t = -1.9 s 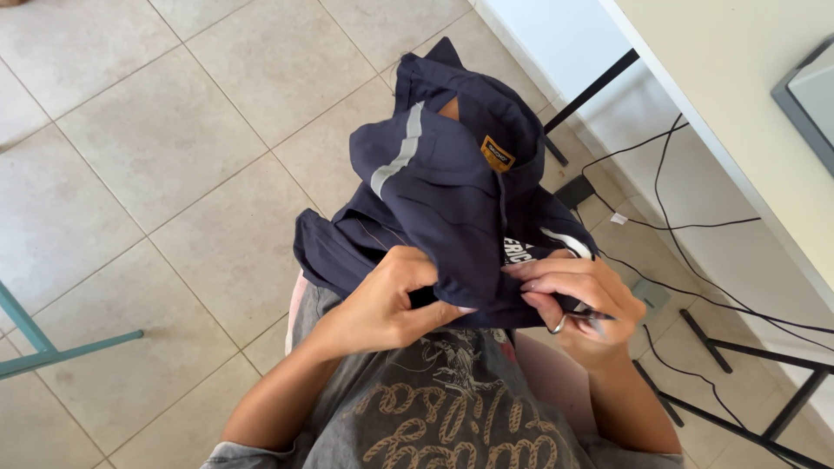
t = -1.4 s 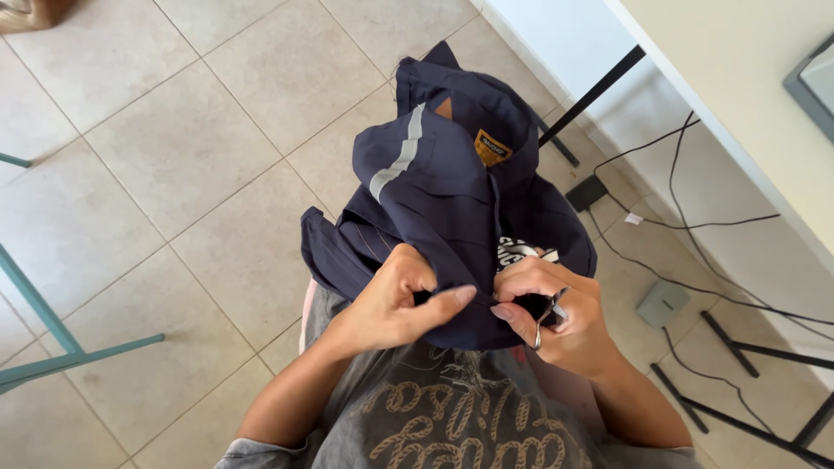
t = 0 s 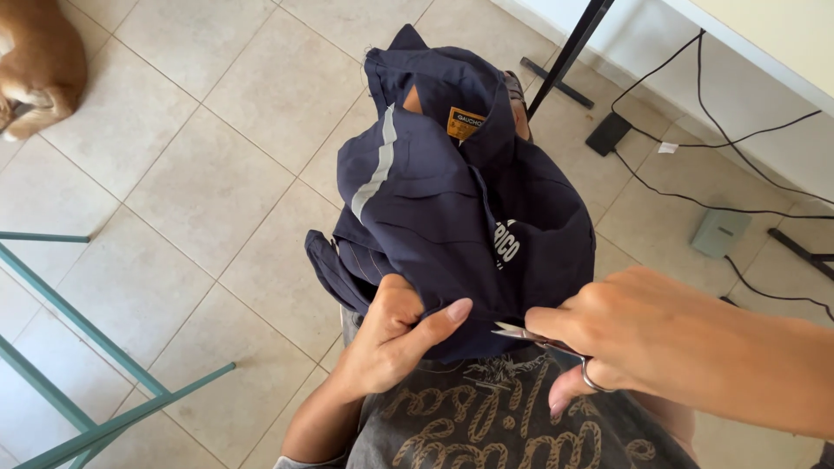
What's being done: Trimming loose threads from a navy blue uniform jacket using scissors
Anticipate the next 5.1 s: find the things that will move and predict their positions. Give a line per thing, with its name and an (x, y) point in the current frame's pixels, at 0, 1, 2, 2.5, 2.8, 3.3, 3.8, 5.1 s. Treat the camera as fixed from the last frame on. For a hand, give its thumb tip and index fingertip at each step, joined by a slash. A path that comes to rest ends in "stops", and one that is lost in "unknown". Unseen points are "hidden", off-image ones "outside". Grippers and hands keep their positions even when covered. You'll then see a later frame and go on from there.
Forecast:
navy blue uniform jacket: (456, 208) (455, 211) (449, 214) (452, 214) (451, 215) (450, 215) (448, 219) (431, 205)
small metal scissors: (547, 344) (544, 321) (531, 287) (550, 329) (547, 329) (539, 327) (543, 324) (533, 279)
left hand: (470, 305)/(390, 327) (482, 303)/(398, 330) (502, 330)/(409, 329) (470, 293)/(390, 324) (474, 295)/(391, 328) (477, 297)/(392, 333) (481, 298)/(394, 333) (486, 310)/(460, 323)
right hand: (556, 415)/(575, 341) (541, 340)/(575, 322) (501, 311)/(518, 315) (557, 393)/(572, 318) (553, 388)/(570, 324) (543, 381)/(569, 321) (540, 373)/(571, 320) (494, 286)/(514, 292)

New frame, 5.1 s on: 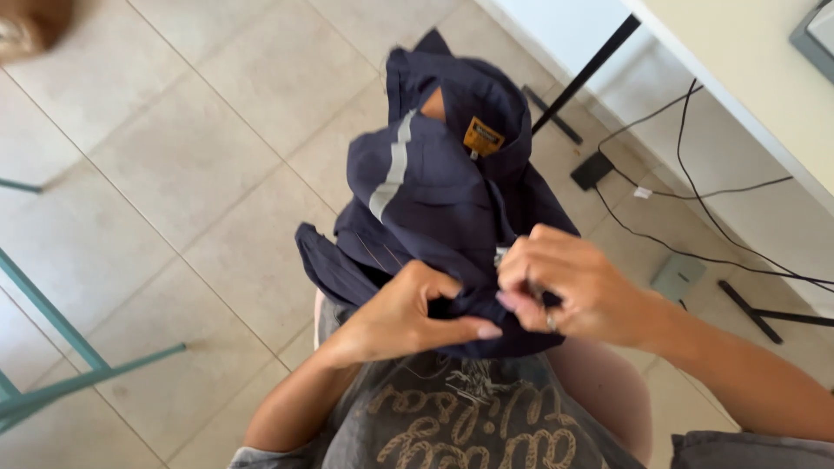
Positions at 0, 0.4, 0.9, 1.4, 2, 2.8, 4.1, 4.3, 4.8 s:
navy blue uniform jacket: (446, 208) (443, 195) (459, 185) (482, 192) (477, 199) stops
small metal scissors: (537, 294) (537, 287) (532, 270) (531, 332) (541, 322) (541, 306) (543, 308) (543, 306) (538, 295)
left hand: (486, 319)/(457, 329) (477, 276)/(471, 304) (479, 293)/(457, 299) (473, 268)/(489, 281) (484, 278)/(498, 284) (490, 283)/(487, 296) (497, 286)/(507, 289) (496, 287)/(512, 284) (502, 287)/(514, 285)
right hand: (499, 296)/(515, 305) (494, 298)/(505, 302) (496, 293)/(509, 296) (510, 391)/(540, 332) (528, 378)/(552, 318) (529, 333)/(577, 314) (529, 338)/(578, 316) (528, 339)/(575, 311) (532, 313)/(576, 308)

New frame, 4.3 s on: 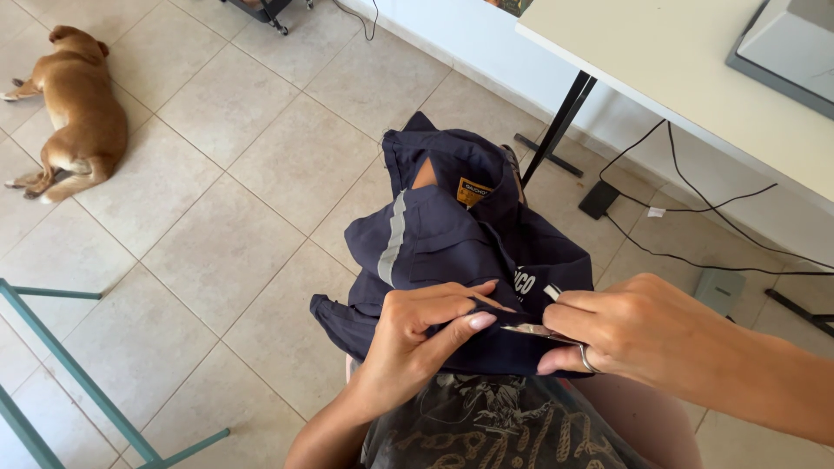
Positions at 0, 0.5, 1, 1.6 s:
small metal scissors: (550, 335) (542, 325) (553, 309) (472, 278)
left hand: (489, 320)/(505, 316) (493, 319)/(507, 317) (495, 308)/(507, 302) (449, 334)/(451, 324)
right hand: (542, 369)/(580, 335) (540, 343)/(579, 333) (510, 335)/(525, 296) (466, 302)/(427, 297)

